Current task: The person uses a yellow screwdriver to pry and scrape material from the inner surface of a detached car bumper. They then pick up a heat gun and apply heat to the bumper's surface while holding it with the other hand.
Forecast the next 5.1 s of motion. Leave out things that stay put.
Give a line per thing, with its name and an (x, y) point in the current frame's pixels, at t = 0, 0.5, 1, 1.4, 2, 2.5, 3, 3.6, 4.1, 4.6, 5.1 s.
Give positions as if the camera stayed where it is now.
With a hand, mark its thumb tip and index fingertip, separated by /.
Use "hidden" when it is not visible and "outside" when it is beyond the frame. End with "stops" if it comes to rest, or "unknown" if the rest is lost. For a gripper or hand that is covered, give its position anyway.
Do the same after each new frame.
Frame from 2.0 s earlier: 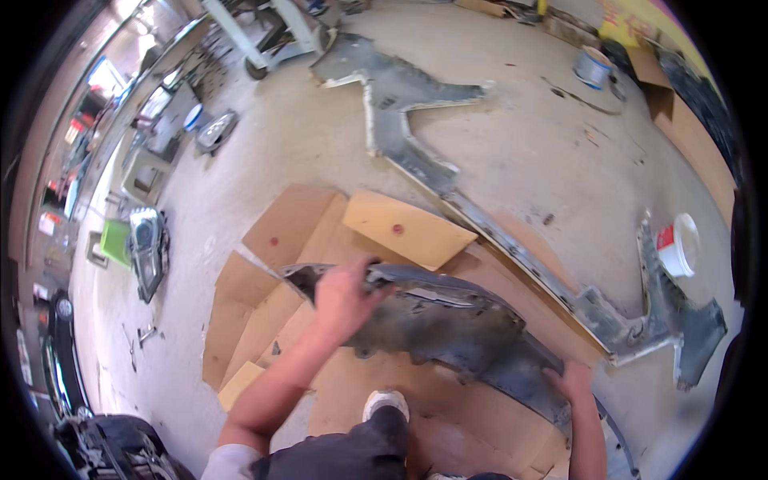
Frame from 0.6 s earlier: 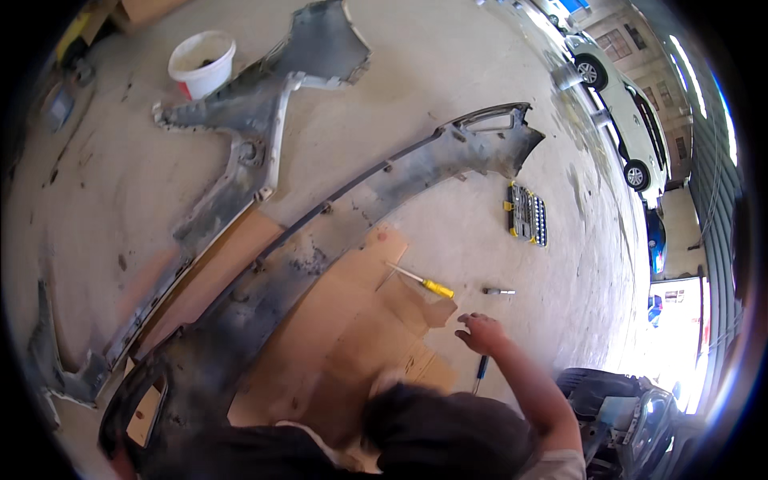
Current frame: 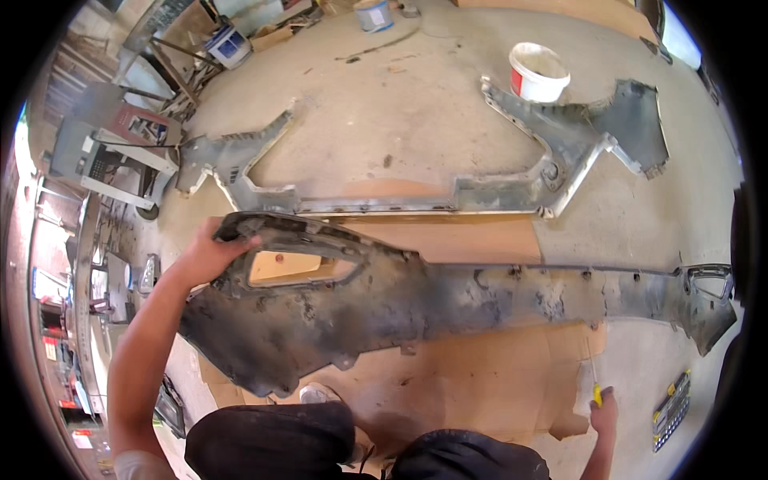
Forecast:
dark gray bumper with chrome trim: (426, 300) (395, 319) (385, 321) (380, 321) (388, 312) stops
yellow-handled screwdriver: (596, 386) (586, 344) (279, 355) (274, 389) (373, 346) (365, 346) (363, 350) (365, 352) (354, 355) (358, 355) (347, 350)
left hand: (258, 243)/(237, 231) (274, 256)/(269, 250) (280, 283)/(290, 274) (275, 335)/(290, 315) (272, 297)/(288, 289) (266, 288)/(280, 298) (264, 294)/(281, 298) (265, 296)/(280, 300) (270, 301)/(286, 299) (269, 304)/(288, 296) (270, 307)/(288, 292)
right hand: (596, 403)/(605, 393) (619, 390)/(629, 362) (322, 403)/(319, 369) (307, 429)/(315, 408) (392, 389)/(406, 368) (372, 394)/(387, 369) (372, 398)/(385, 373) (371, 398)/(391, 379) (344, 395)/(369, 366) (349, 391)/(373, 375) (340, 388)/(373, 369)

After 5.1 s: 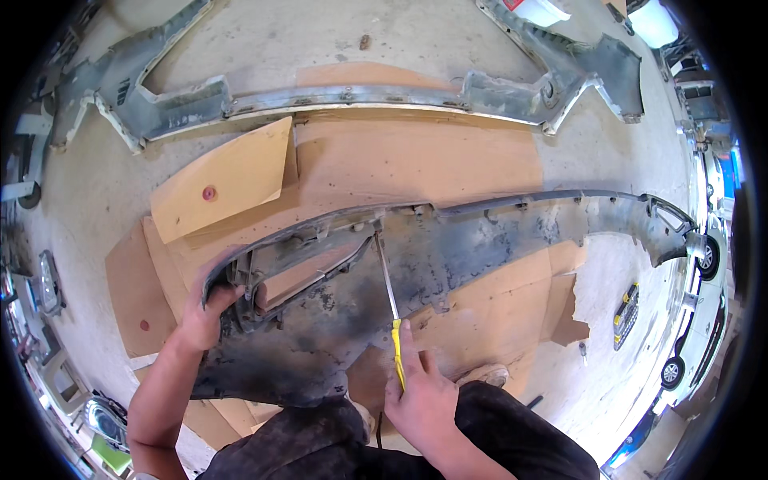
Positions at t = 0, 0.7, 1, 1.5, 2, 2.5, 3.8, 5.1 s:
dark gray bumper with chrome trim: (427, 254) (423, 255) (425, 255) (434, 236) (448, 229) (448, 229) (448, 229) (458, 229)
yellow-handled screwdriver: (396, 326) (391, 329) (396, 330) (390, 309) (379, 326) stops
left hand: (241, 293)/(256, 255) (245, 304)/(260, 259) (249, 308)/(262, 267) (251, 311)/(261, 276) (374, 413)/(319, 396) (389, 381)/(372, 375) (386, 381)/(387, 371) (366, 372)/(387, 365)
right hand: (394, 375)/(414, 332) (397, 359)/(384, 343) (383, 359)/(398, 332) (383, 319)/(379, 310) (374, 311)/(364, 315) (381, 276)/(363, 279) (377, 270)/(376, 275) (388, 220)/(385, 221)

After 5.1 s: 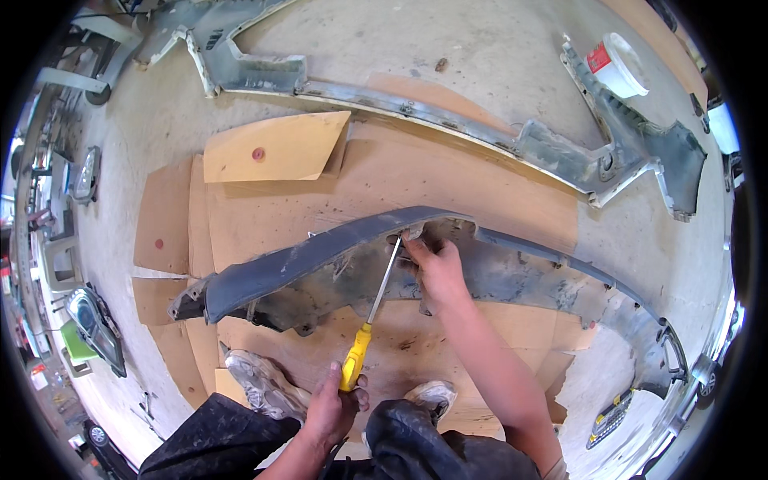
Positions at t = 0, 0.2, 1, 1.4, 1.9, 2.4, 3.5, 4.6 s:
dark gray bumper with chrome trim: (468, 264) (468, 265) (452, 267) (446, 268) (446, 267) (444, 262) (448, 257) (454, 256)
yellow-handled screwdriver: (366, 329) (366, 330) (346, 360) (334, 353) (333, 350) (328, 342) (326, 338) (324, 332)
left hand: (333, 364)/(356, 368) (336, 363)/(359, 369) (335, 390)/(343, 386) (325, 385)/(334, 380) (325, 382)/(333, 378) (332, 380)/(320, 369) (323, 373)/(317, 357) (324, 348)/(315, 340)
right hand: (408, 233)/(406, 234) (405, 234)/(406, 234) (389, 260)/(376, 259) (351, 285)/(356, 301) (348, 280)/(353, 295) (351, 274)/(343, 282) (371, 246)/(379, 245) (376, 247)/(382, 240)

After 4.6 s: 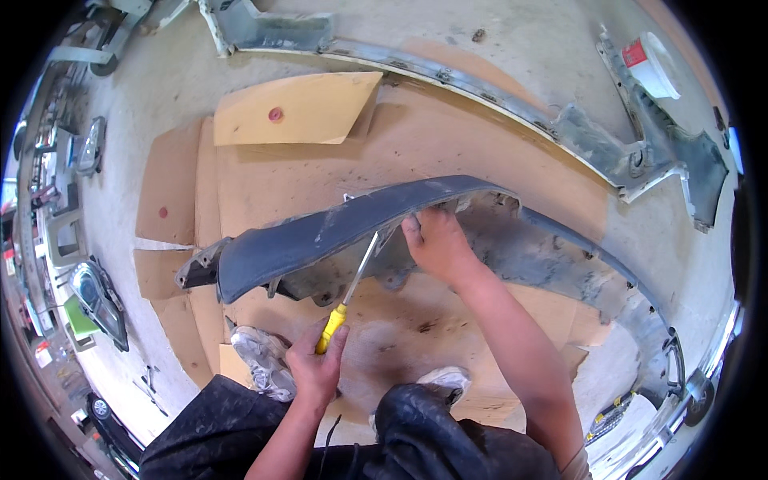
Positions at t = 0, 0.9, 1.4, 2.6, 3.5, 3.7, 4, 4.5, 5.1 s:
yellow-handled screwdriver: (341, 310) (341, 315) (351, 312) (345, 309) (342, 308) (340, 310) (346, 325) (347, 325) (343, 335)
left hand: (341, 328)/(330, 318) (311, 316)/(329, 329) (330, 344)/(337, 340) (314, 328)/(339, 337) (329, 317)/(339, 327) (351, 310)/(342, 311) (353, 308)/(351, 315) (359, 287)/(355, 296) (362, 283)/(359, 295)
right hand: (403, 221)/(410, 213) (409, 236)/(405, 206) (409, 231)/(405, 200) (402, 227)/(409, 212) stops

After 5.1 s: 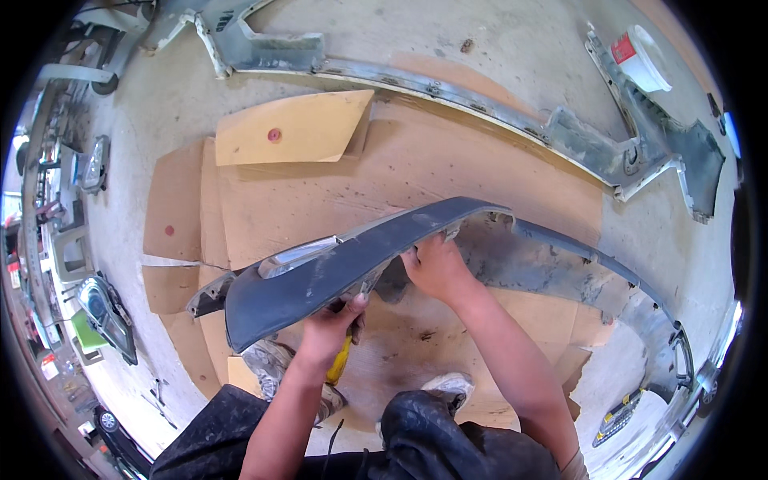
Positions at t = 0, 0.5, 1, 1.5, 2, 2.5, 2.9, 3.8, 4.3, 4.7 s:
yellow-handled screwdriver: (344, 346) (339, 357) (347, 355) (343, 362) (344, 366) hidden hidden (344, 358) (345, 363) (337, 376)
left hand: (361, 296)/(359, 307) (363, 288)/(358, 295) (367, 288)/(361, 293) (368, 284)/(360, 292) (367, 282)/(361, 287) (367, 276)/(362, 282) (364, 274)/(363, 279) (362, 273)/(367, 275) (363, 275)/(367, 284) (355, 291)/(364, 294)
right hand: (398, 242)/(402, 222) (396, 242)/(406, 224) (397, 244)/(406, 230) (397, 243)/(404, 230) (397, 242)/(405, 229) (397, 243)/(403, 223) (396, 242)/(404, 226) (395, 240)/(400, 221) (385, 255)/(391, 260) (382, 254)/(391, 264)

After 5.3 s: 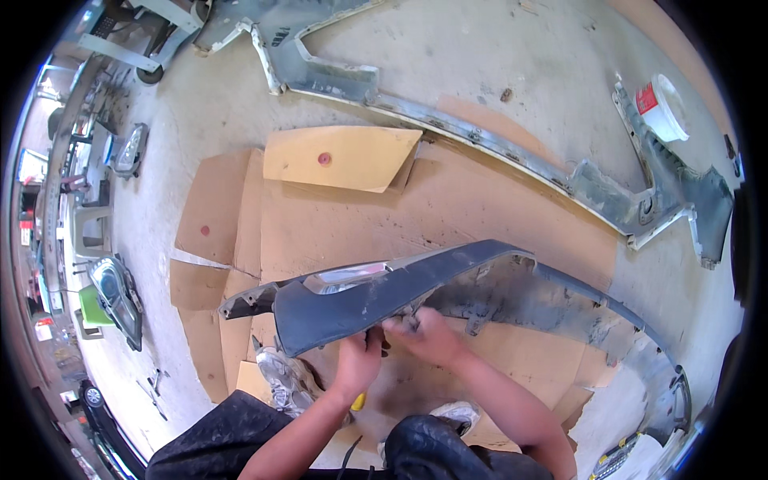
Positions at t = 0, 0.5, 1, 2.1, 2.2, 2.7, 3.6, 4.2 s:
dark gray bumper with chrome trim: (494, 290) (491, 292) (484, 299) (452, 312) (453, 312) (454, 324) (456, 314) (461, 318)
yellow-handled screwdriver: (359, 398) (389, 377) (393, 402) hidden hidden hidden hidden hidden
left hand: (377, 324)/(382, 327) (377, 375)/(376, 360) (262, 333)/(260, 322) (290, 388)/(321, 326) (290, 389)/(321, 327) (290, 406)/(320, 340) (290, 392)/(320, 328) (294, 373)/(321, 325)
right hand: (390, 324)/(399, 327) (403, 331)/(400, 329) (413, 376)/(417, 371) (423, 376)/(413, 362) (425, 380)/(414, 364) (434, 384)/(427, 358) (429, 368)/(457, 350) (437, 375)/(467, 355)

